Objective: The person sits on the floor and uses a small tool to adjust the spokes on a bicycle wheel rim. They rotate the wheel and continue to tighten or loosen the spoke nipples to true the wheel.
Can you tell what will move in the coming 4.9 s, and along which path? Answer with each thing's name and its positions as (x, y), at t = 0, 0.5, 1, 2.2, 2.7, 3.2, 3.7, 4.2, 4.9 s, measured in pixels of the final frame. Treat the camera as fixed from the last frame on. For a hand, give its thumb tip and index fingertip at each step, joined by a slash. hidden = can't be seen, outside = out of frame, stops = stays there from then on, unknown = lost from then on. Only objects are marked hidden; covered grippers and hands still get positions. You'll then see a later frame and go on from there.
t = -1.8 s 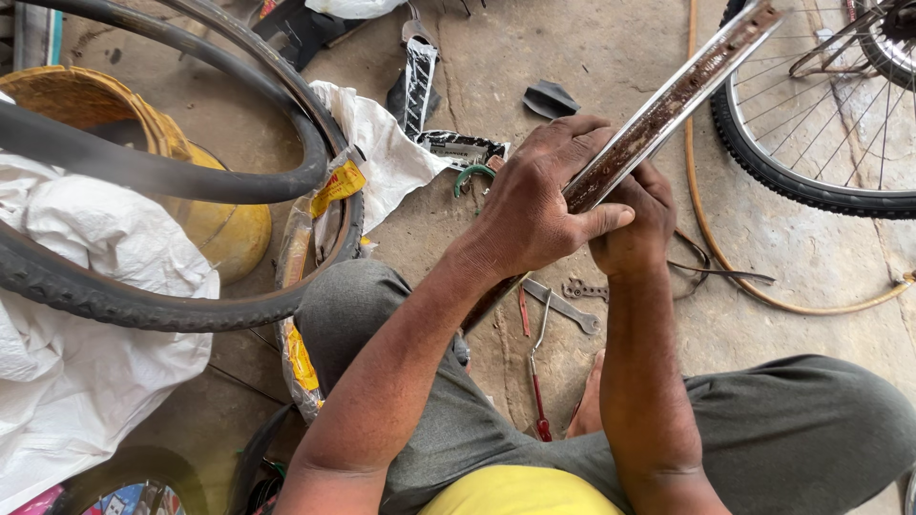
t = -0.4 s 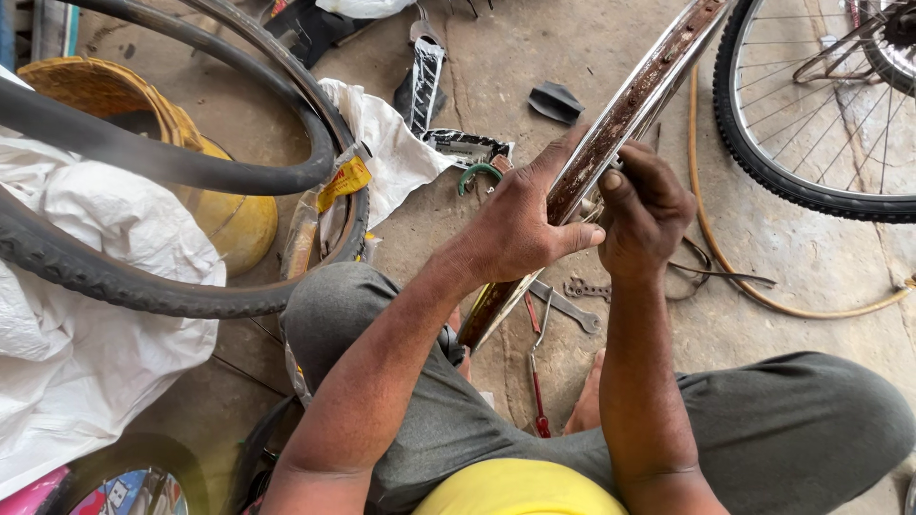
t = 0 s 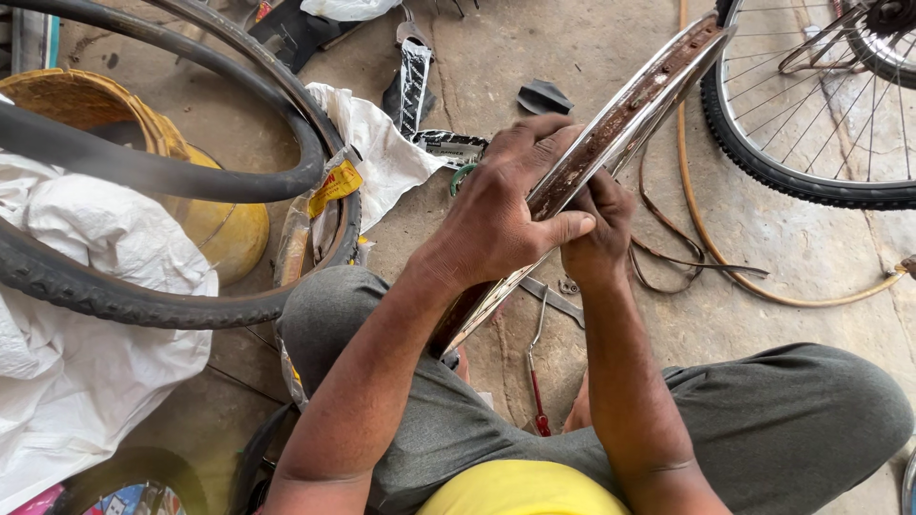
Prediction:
rusty spoked bicycle wheel rim: (575, 179) (555, 161) (550, 165) (588, 154) (620, 145) (598, 162) (584, 170) (559, 165) (567, 159)
left hand: (586, 227)/(580, 132) (584, 195)/(573, 122) (594, 189)/(573, 155) (582, 192)/(580, 105) (657, 181)/(630, 87) (648, 184)/(616, 94) (608, 207)/(597, 112) (586, 206)/(567, 113) (586, 200)/(578, 119)
right hand: (579, 179)/(558, 184) (574, 193)/(566, 180) (575, 174)/(566, 163) (598, 167)/(599, 152) (632, 144)/(633, 122) (620, 148)/(614, 149) (620, 152)/(621, 145) (561, 181)/(566, 171) (596, 143)/(578, 147)

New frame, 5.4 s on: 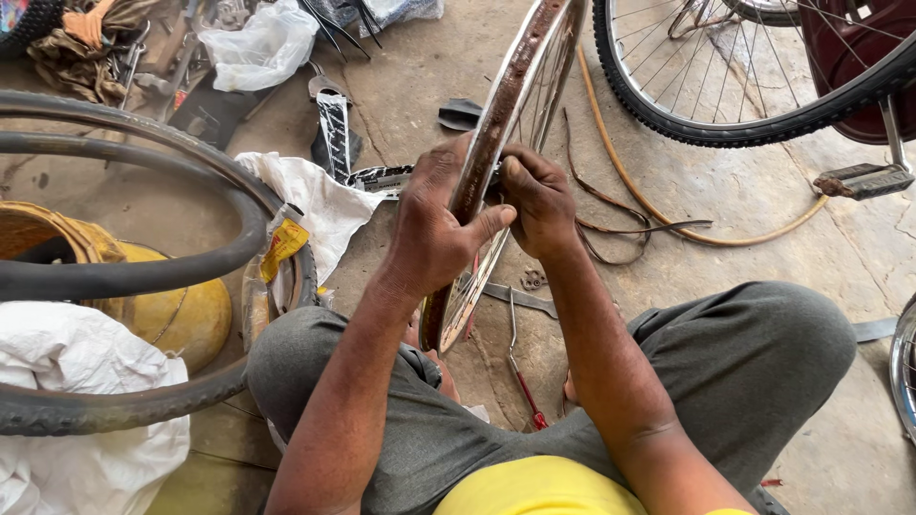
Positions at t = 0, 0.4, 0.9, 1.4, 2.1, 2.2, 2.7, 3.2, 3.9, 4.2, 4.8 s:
rusty spoked bicycle wheel rim: (487, 169) (492, 157) (497, 163) (505, 172) (504, 162) (492, 159) (497, 172) (499, 181) (474, 169) (479, 171) (460, 168)
small round metal spoke key: hidden hidden hidden hidden hidden (507, 163) hidden hidden hidden (515, 164) (472, 170)
left hand: (511, 211)/(483, 136) (512, 210)/(488, 136) (535, 199)/(504, 127) (524, 219)/(508, 147) (536, 193)/(508, 123) (523, 191)/(492, 129) (525, 202)/(478, 122) (529, 218)/(495, 131) (495, 188)/(474, 151) (488, 202)/(484, 163) (483, 195)/(454, 139)
right hand: (511, 159)/(488, 163) (509, 158)/(491, 155) (485, 167)/(509, 174) (524, 189)/(496, 171) (503, 171)/(498, 158) (509, 181)/(502, 162) (518, 165)/(512, 150) (510, 152)/(492, 154) (477, 176)/(469, 160) (525, 173)/(529, 166) (480, 181)/(471, 162)

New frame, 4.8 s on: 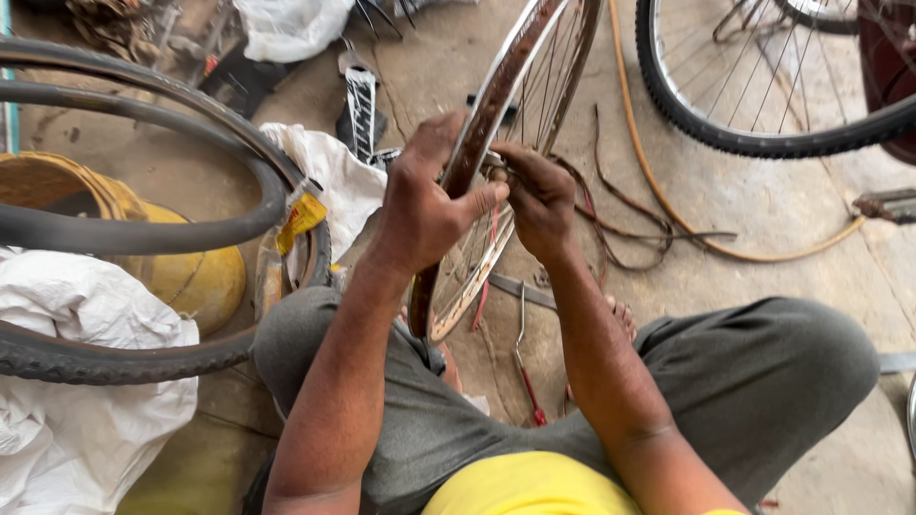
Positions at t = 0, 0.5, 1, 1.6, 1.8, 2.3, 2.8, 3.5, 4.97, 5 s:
rusty spoked bicycle wheel rim: (484, 157) (488, 167) (480, 162) (474, 167) (465, 174) (478, 182) (490, 178) (481, 175) (431, 185) (431, 183)
small round metal spoke key: (495, 160) (509, 152) (493, 147) (446, 168) (464, 164) (491, 172) hidden hidden (682, 115) (674, 115)
left hand: (505, 187)/(480, 126) (521, 198)/(497, 117) (511, 184)/(486, 116) (460, 177)/(438, 112) (464, 185)/(453, 123) (514, 208)/(482, 128) (523, 214)/(493, 133) (508, 209)/(495, 165) (392, 145)/(374, 112) (387, 142)/(367, 111)
right hand: (502, 172)/(496, 152) (514, 154)/(499, 164) (491, 154)/(492, 145) (448, 189)/(451, 179) (467, 186)/(470, 179) (496, 185)/(484, 167) (509, 164)/(485, 161) (480, 179)/(470, 161) (699, 127)/(684, 116) (695, 128)/(680, 118)

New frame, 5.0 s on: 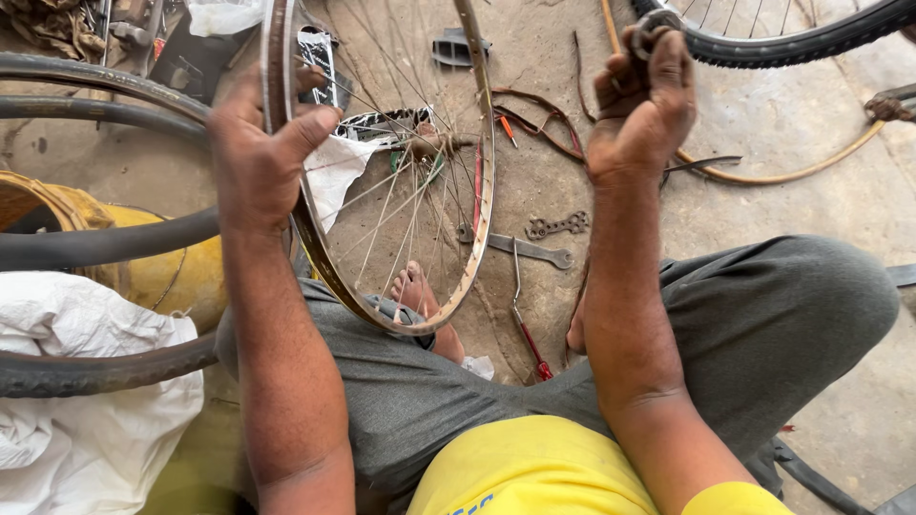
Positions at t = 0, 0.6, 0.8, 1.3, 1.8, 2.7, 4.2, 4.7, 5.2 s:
rusty spoked bicycle wheel rim: (394, 147) (399, 148) (436, 147) (461, 113) (465, 108) (493, 106) (464, 116) (486, 123) (476, 122)
small round metal spoke key: (655, 30) (570, 54) (507, 74) (478, 119) (479, 111) (515, 102) (478, 114) hidden hidden
left hand: (335, 109)/(311, 77) (347, 122)/(331, 86) (415, 152)/(405, 110) (481, 154)/(442, 75) (495, 154)/(457, 76) (531, 142)/(477, 58) (488, 161)/(445, 76) (510, 174)/(476, 82) (504, 167)/(472, 85)
right hand: (679, 42)/(662, 32) (590, 57)/(577, 54) (514, 84)/(511, 75) (482, 130)/(471, 111) (492, 120)/(482, 98) (496, 94)/(512, 103) (483, 126)/(472, 106) (506, 132)/(499, 113) (493, 110)/(477, 95)

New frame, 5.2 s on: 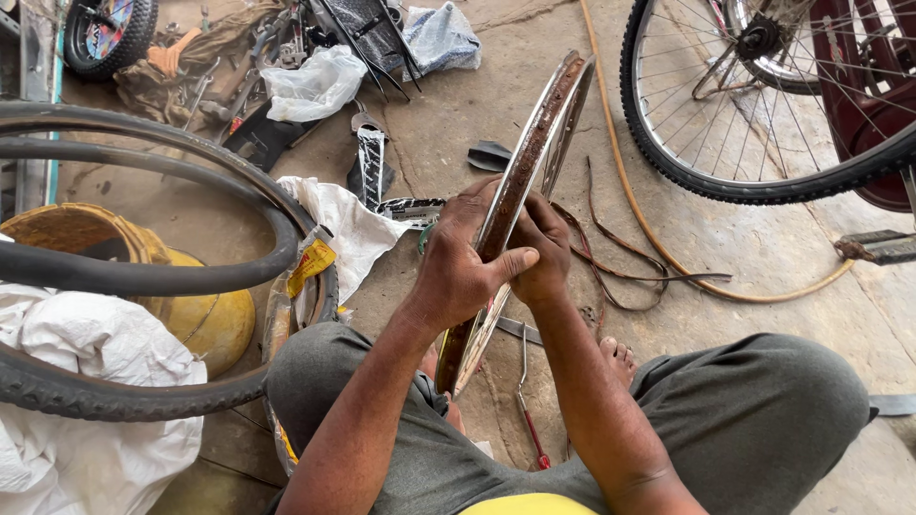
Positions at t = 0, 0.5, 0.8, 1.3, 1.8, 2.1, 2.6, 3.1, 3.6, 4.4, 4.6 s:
rusty spoked bicycle wheel rim: (508, 217) (497, 213) (500, 212) (504, 217) (494, 212) (493, 212) (498, 218) (481, 211) (502, 201) (502, 192) (500, 192)
small round metal spoke key: hidden hidden hidden hidden hidden hidden hidden hidden (548, 182) (500, 205) (497, 213)
left hand: (532, 256)/(511, 188) (521, 247)/(499, 181) (529, 244)/(504, 176) (545, 250)/(503, 171) (517, 243)/(495, 184) (514, 244)/(495, 176) (526, 251)/(503, 176) (509, 219)/(484, 179) (500, 258)/(489, 190) (514, 236)/(486, 166) (511, 237)/(483, 170)
right hand: (522, 210)/(508, 196) (509, 225)/(510, 213) (505, 228)/(506, 220) (520, 186)/(501, 180) (505, 221)/(504, 211) (501, 227)/(496, 217) (493, 210)/(508, 199) (490, 224)/(481, 229) (556, 204)/(549, 196) (509, 217)/(499, 199) (508, 221)/(504, 210)

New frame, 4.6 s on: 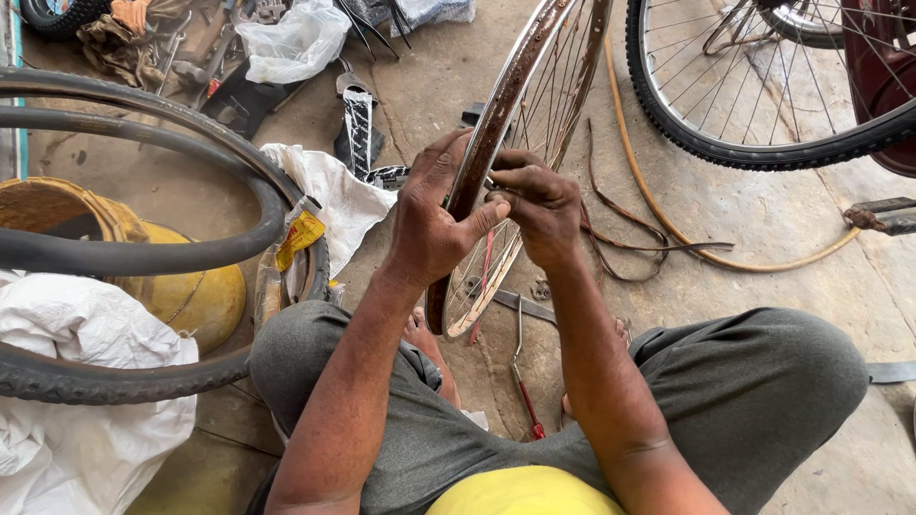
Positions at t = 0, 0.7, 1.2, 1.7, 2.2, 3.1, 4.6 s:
small round metal spoke key: (491, 183) (487, 179) (485, 177) (510, 167) (512, 175) hidden hidden
left hand: (506, 208)/(475, 136) (535, 225)/(506, 148) (500, 191)/(468, 129) (514, 210)/(488, 138) (518, 216)/(490, 146) (511, 205)/(468, 130) (529, 215)/(500, 144)
right hand: (502, 191)/(498, 179) (515, 179)/(507, 174) (494, 186)/(488, 179) (506, 177)/(505, 168) (514, 183)/(506, 160) (496, 140)/(471, 153) (506, 183)/(505, 158)

